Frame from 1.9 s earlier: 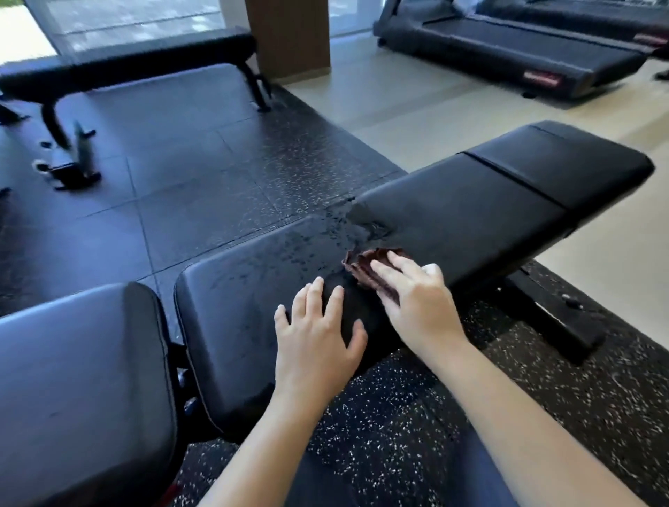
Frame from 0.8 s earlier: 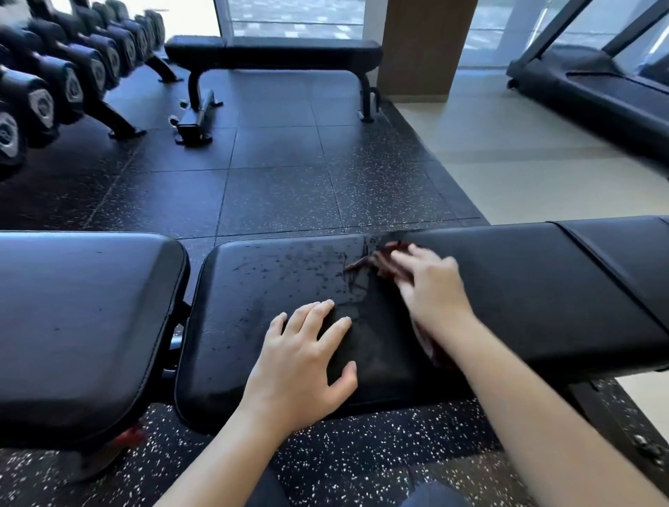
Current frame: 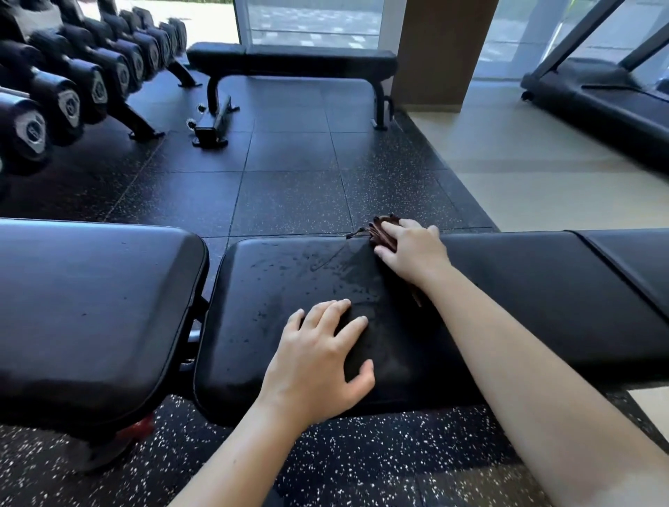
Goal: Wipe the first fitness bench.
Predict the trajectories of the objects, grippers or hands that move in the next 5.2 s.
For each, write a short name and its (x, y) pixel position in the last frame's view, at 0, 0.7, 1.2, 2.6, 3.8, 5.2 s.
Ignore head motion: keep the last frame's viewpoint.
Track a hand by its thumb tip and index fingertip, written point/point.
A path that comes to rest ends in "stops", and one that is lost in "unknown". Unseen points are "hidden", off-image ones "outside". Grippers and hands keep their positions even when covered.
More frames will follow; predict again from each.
brown cleaning cloth: (385, 235) (389, 310) (360, 327) (342, 273) (305, 295) (255, 249)
left hand: (366, 362)/(357, 329) (335, 368)/(327, 333) (308, 368)/(303, 335) (303, 365)/(297, 332) (281, 369)/(279, 347) (155, 361)/(166, 343)
right hand: (378, 246)/(381, 224) (374, 332)/(388, 279) (362, 358)/(359, 316) (348, 277)/(337, 247) (308, 311)/(299, 277) (245, 260)/(250, 231)

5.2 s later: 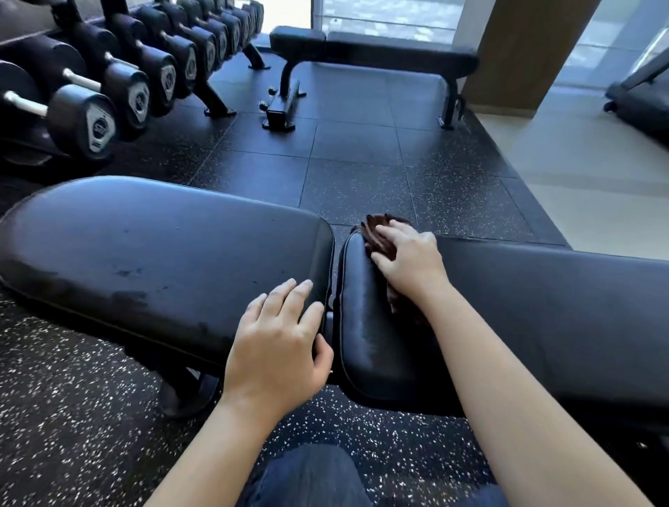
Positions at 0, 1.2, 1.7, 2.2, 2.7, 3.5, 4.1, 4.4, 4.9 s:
brown cleaning cloth: (380, 240) (350, 278) (353, 364) (294, 267) (298, 289) (304, 256) (252, 238) (252, 236) (224, 276)
left hand: (315, 335)/(312, 319) (312, 337)/(309, 321) (311, 335)/(315, 310) (248, 298)/(243, 273) (246, 297)/(242, 274) (243, 300)/(241, 280) (171, 283)/(174, 259) (169, 286)/(174, 261) (167, 287)/(173, 261)
right hand: (372, 250)/(375, 222) (345, 280)/(336, 259) (362, 397)/(334, 370) (284, 245)/(287, 220) (291, 277)/(294, 249) (294, 246)/(302, 221) (246, 246)/(245, 217) (247, 233)/(244, 207) (215, 285)/(207, 254)

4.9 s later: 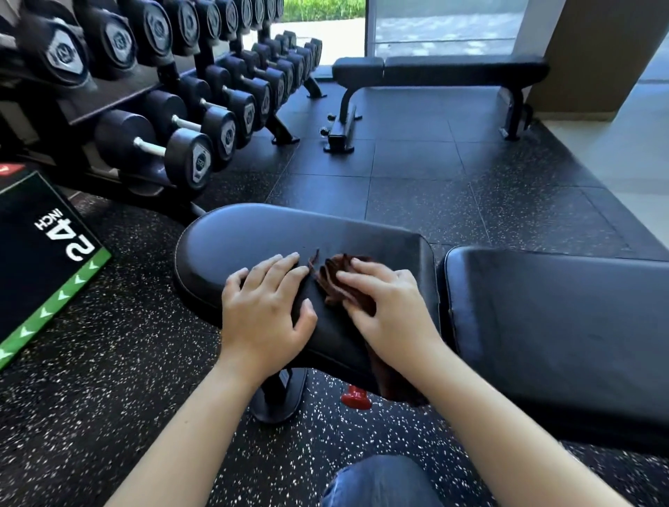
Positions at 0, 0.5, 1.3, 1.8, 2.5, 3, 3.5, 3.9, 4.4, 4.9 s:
brown cleaning cloth: (350, 290) (322, 272) (288, 270) (226, 222) (167, 274) (322, 342) (631, 388) outside outside outside
left hand: (305, 299)/(302, 276) (275, 296)/(263, 270) (251, 290)/(240, 265) (223, 296)/(205, 256) (143, 326)/(124, 305) (226, 309)/(217, 279) (572, 348)/(548, 311) outside outside outside
right hand: (344, 298)/(335, 270) (316, 282)/(310, 254) (275, 277)/(270, 249) (223, 226)/(214, 208) (164, 283)/(146, 266) (337, 384)/(308, 359) (645, 429)/(619, 379) outside outside outside

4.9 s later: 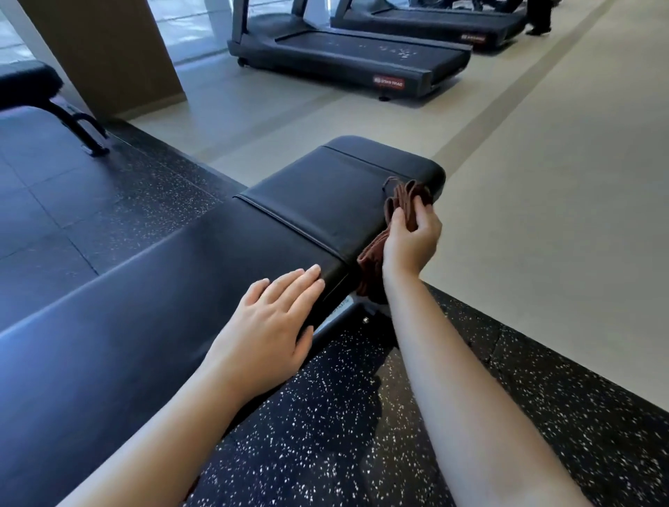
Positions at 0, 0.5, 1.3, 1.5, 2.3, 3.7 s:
brown cleaning cloth: (389, 225) (395, 232) (405, 228) (386, 237) (315, 308) (151, 472)
left hand: (309, 326)/(315, 288) (310, 326)/(318, 284) (306, 327)/(314, 279) (304, 328)/(311, 275) outside/(132, 443) outside
right hand: (402, 211)/(416, 198) (409, 217)/(425, 205) (416, 210)/(428, 198) (398, 220)/(416, 207) (323, 298)/(352, 279) (136, 468)/(201, 427)

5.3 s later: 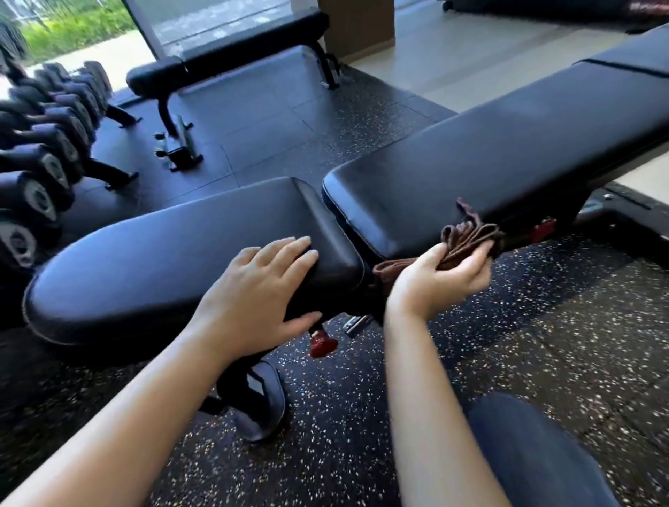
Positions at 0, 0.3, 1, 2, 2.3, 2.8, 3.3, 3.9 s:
brown cleaning cloth: hidden (414, 278) (314, 255) (101, 318) (15, 318) (24, 328) (115, 295) (114, 284)
left hand: (316, 315)/(305, 263) (300, 312)/(293, 264) (195, 313)/(189, 274) (31, 355)/(22, 318) outside outside (50, 314)/(60, 282) (83, 311)/(94, 274)

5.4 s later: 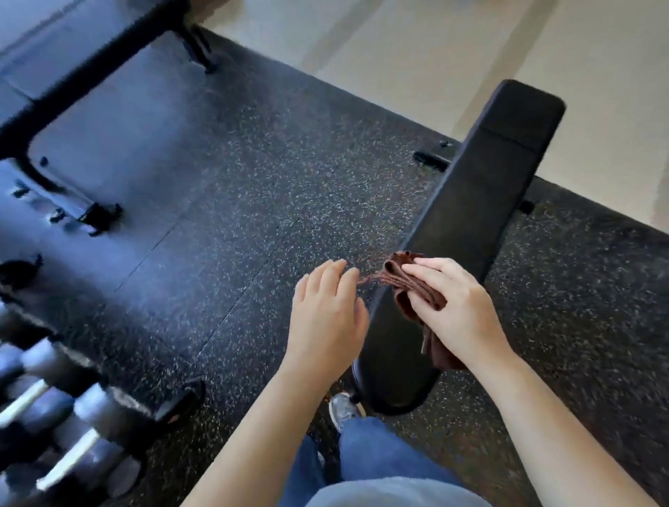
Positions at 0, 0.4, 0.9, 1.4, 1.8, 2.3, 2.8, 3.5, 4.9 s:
brown cleaning cloth: (418, 293) (386, 261) (388, 302) (425, 343) (373, 325) (329, 344) (352, 366) (356, 372) (358, 361)
left hand: (355, 298)/(350, 276) (334, 232)/(347, 220) (374, 247)/(396, 245) (430, 281)/(446, 291) (419, 276)/(430, 291) (366, 336)/(383, 354) (364, 347)/(381, 366) (364, 347)/(381, 366) (381, 298)/(397, 312)
right hand: (412, 293)/(407, 264) (383, 257)/(393, 234) (389, 293)/(418, 281) (431, 333)/(463, 342) (380, 326)/(399, 344) (337, 362)/(339, 377) (359, 381)/(357, 399) (364, 383)/(368, 400) (359, 362)/(355, 376)

